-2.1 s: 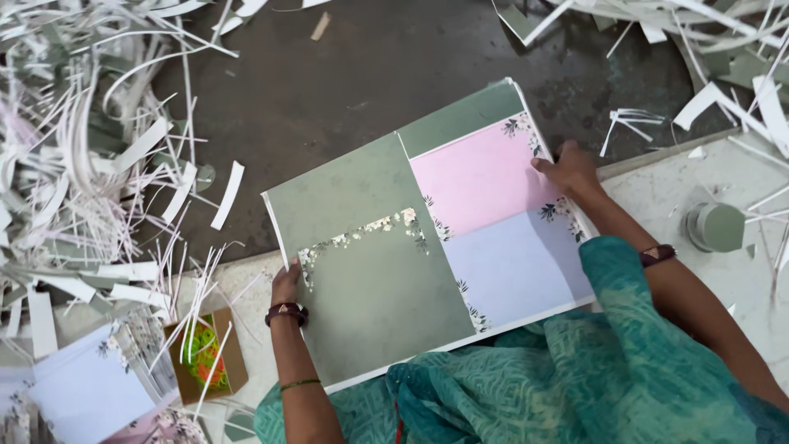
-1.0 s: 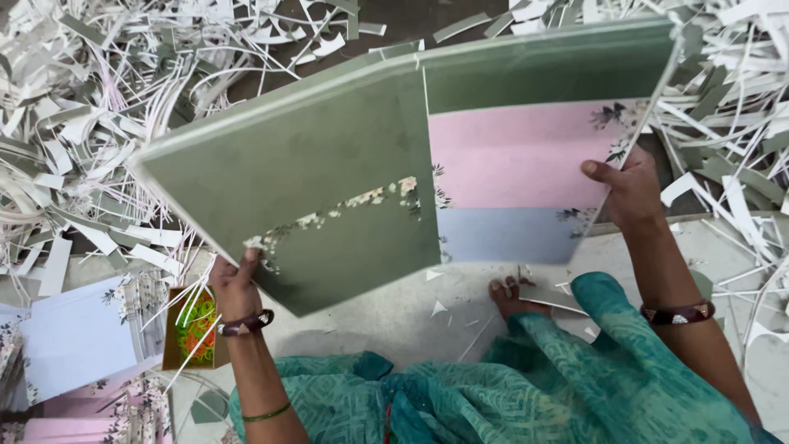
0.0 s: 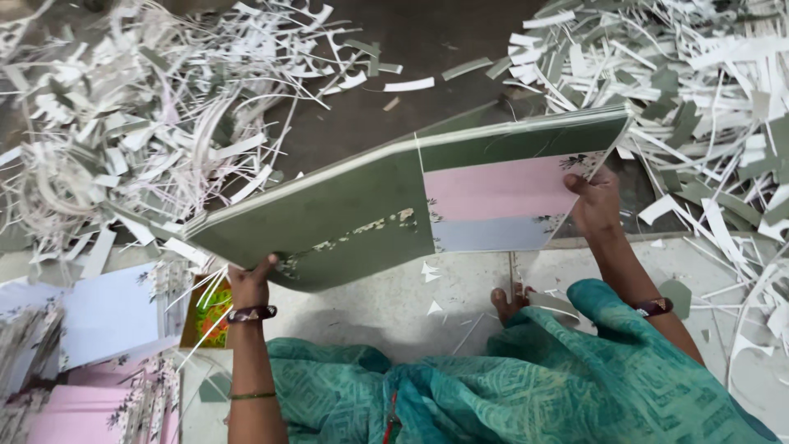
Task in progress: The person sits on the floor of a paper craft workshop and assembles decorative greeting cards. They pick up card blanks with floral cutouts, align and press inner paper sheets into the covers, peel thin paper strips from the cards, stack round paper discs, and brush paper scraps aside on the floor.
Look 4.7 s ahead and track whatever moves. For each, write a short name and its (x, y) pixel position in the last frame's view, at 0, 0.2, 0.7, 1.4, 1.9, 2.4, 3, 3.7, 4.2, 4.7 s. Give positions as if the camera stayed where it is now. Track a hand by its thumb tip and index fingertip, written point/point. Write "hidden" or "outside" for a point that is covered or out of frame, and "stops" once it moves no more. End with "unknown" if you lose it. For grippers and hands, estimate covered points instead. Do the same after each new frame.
large stack of green floral printed sheets: (422, 203) (414, 214) (404, 285) (405, 288) (407, 289) (413, 281) (413, 282) (414, 284) (411, 279) (408, 291)
stack of pink floral cards: (505, 189) (493, 189) (451, 241) (449, 242) (448, 244) (457, 231) (455, 236) (457, 237) (454, 231) (452, 247)
left hand: (274, 255)/(263, 245) (258, 257)/(245, 244) (292, 316)/(291, 326) (459, 214)/(452, 200) (440, 214)/(439, 211) (448, 218)/(445, 209) (444, 225)/(445, 218) (448, 222)/(445, 217) (446, 226)/(443, 218) (435, 235)/(429, 219)
right hand: (568, 178)/(572, 157) (552, 169)/(553, 154) (481, 210)/(483, 206) (473, 243)/(471, 236) (465, 243)/(468, 241) (458, 200)/(459, 204) (455, 200)/(453, 208) (451, 205)/(454, 205) (447, 203)/(449, 205) (457, 222)/(452, 218)

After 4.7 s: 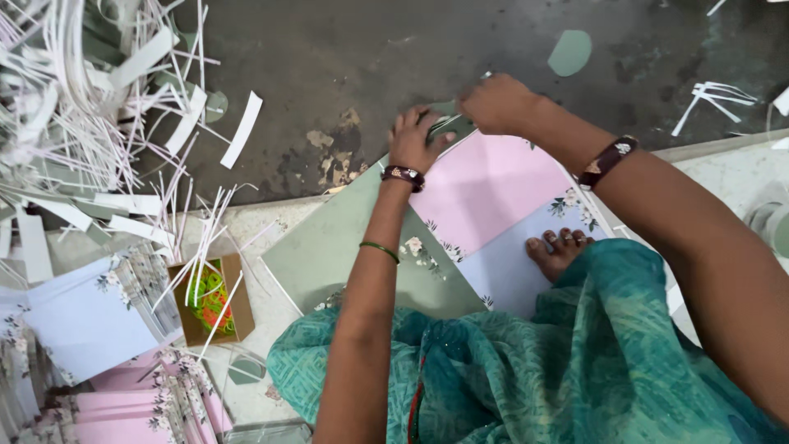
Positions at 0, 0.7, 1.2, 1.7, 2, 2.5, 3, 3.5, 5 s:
thick stack of green paper discs: (469, 113) (504, 149) (532, 177) (515, 177) (500, 203) (499, 215) (498, 217) (598, 222) (684, 182)
small stack of green paper discs: hidden (453, 125) (450, 123) (436, 139) (465, 203) (491, 206) (493, 210) (590, 218) (680, 184)
left hand: (452, 138)/(440, 116) (453, 141)/(440, 131) (425, 120)/(431, 104) (421, 125)/(419, 124) (454, 186)/(459, 182) (478, 207)/(477, 188) (487, 207)/(471, 180) (563, 226)/(557, 210) (428, 154)/(406, 144)

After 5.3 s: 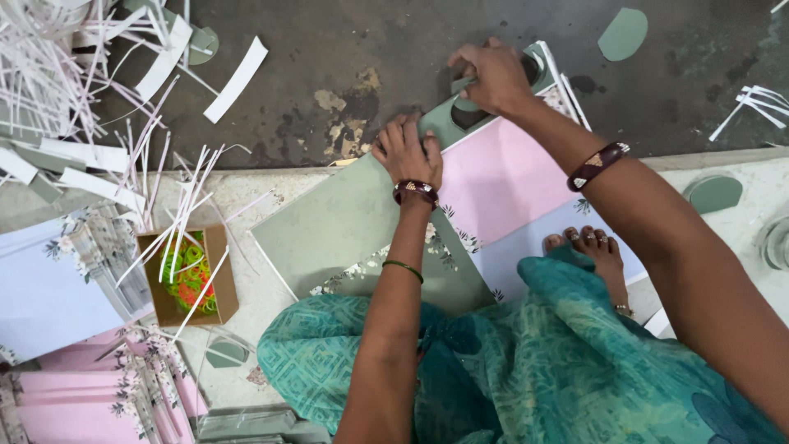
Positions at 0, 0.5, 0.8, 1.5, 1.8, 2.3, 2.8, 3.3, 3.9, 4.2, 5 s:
few green paper cutouts: (466, 86) (619, 5) (633, 32) (629, 32) (623, 34) (616, 37) (615, 39) (680, 88) (717, 192) (702, 192) (714, 194)
single green paper disc: (623, 33) (623, 33) (623, 33) (623, 33) (623, 33) (623, 33) (616, 50) (678, 92) (714, 194) (700, 195) (714, 195)
left hand: (429, 136)/(416, 114) (425, 133)/(414, 115) (422, 136)/(411, 117) (423, 134)/(413, 117) (423, 135)/(413, 118) (422, 135)/(413, 117) (420, 134)/(412, 117) (422, 154)/(408, 133) (456, 330)/(459, 320) (433, 338)/(430, 327) (407, 203)/(404, 201)
right hand: (457, 93)/(452, 64) outside (634, 11)/outside (620, 37)/(648, 15) (610, 35)/(644, 15) (592, 51)/(644, 10) (580, 67)/(629, 5) (689, 78)/(694, 73) (681, 204)/(698, 202) (658, 202)/(660, 197) (545, 221)/(561, 209)

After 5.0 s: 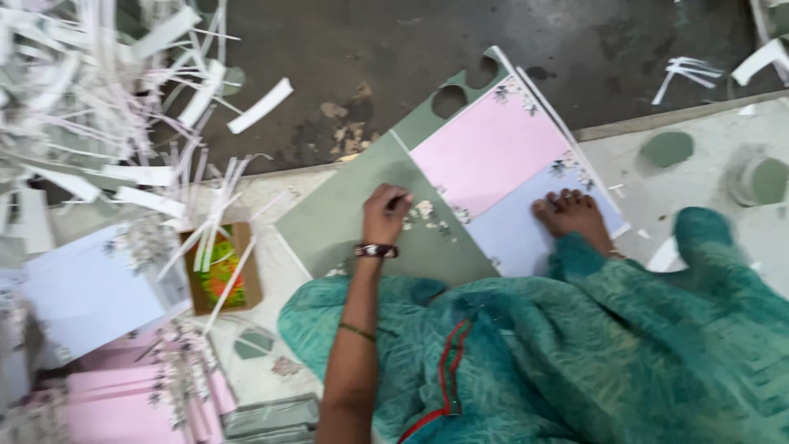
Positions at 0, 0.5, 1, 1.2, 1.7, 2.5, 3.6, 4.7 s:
large stack of green floral printed sheets: (446, 207) (446, 207) (446, 207) (446, 198) (454, 205) (456, 209) (458, 219) (428, 225)
small stack of green paper discs: (666, 149) (666, 149) (666, 149) (666, 149) (666, 149) (666, 149) (666, 149) (645, 159)
few green paper cutouts: (668, 147) (668, 147) (668, 147) (668, 147) (668, 147) (668, 147) (668, 147) (651, 154)
green cutout scrap strip: hidden hidden (478, 98) (482, 93) (498, 80) (509, 79) hidden hidden
left hand: (408, 198)/(405, 196) (385, 157)/(376, 146) (413, 165)/(394, 152) (415, 163)/(396, 150) (423, 146)/(421, 146) (410, 149)/(411, 146) (397, 158)/(395, 158) (424, 148)/(403, 141)
right hand: (539, 210)/(553, 199) (586, 197)/(590, 188) (443, 161)/(419, 130) (447, 159)/(431, 133) (447, 149)/(443, 134) (452, 157)/(451, 142) unknown

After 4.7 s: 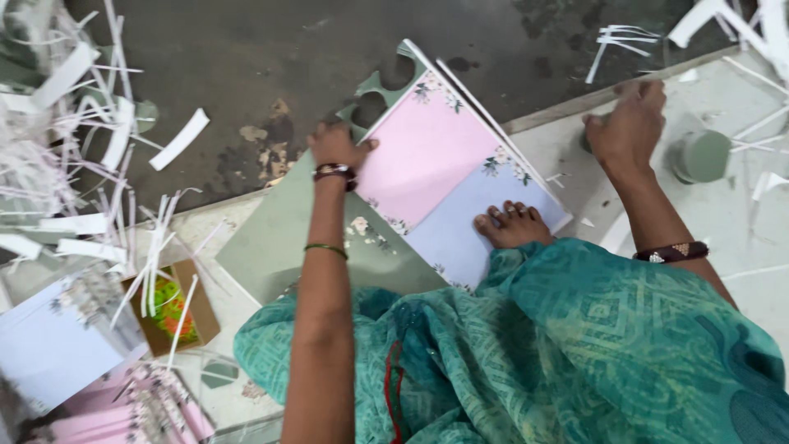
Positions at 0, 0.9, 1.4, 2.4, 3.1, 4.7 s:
stack of pink floral cards: (428, 150) (426, 155) (436, 162) (412, 178) (475, 174) hidden
left hand: (373, 144)/(350, 139) (356, 137)/(341, 151) (394, 143)/(362, 125) (455, 157)/(448, 137) (301, 164)/(305, 172) (365, 48)/(338, 9)
right hand: (581, 117)/(610, 94) (415, 64)/(426, 76) (426, 84)/(436, 93) (386, 176)/(399, 146) (450, 212)/(451, 208) unknown

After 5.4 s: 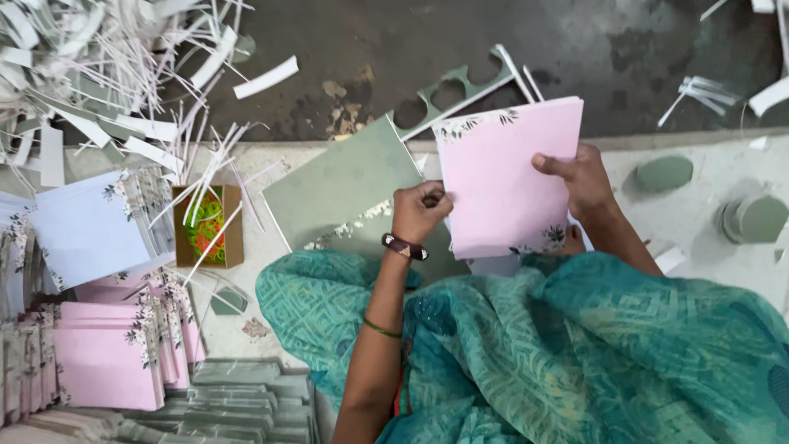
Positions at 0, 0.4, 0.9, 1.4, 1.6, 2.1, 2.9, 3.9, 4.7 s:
stack of pink floral cards: (509, 180) (503, 194) (524, 188) (531, 191) (522, 196) (512, 203) (540, 195) (520, 173) (524, 170)
bunch of thin paper strips: (444, 197) (440, 214) (403, 210) (457, 191) (457, 191) (450, 221) hidden (292, 118) (292, 118)
left hand: (449, 196)/(447, 193) (447, 214)/(443, 218) (392, 204)/(394, 198) (460, 157)/(455, 147) (466, 164)/(460, 162) (449, 200)/(446, 204) unknown
right hand: (539, 160)/(535, 146) (527, 181)/(526, 169) (544, 178)/(548, 166) (554, 181)/(557, 166) (546, 188)/(548, 175) (534, 191)/(536, 179) (569, 177)/(566, 161) (539, 177)/(542, 162) (541, 180)/(540, 172)

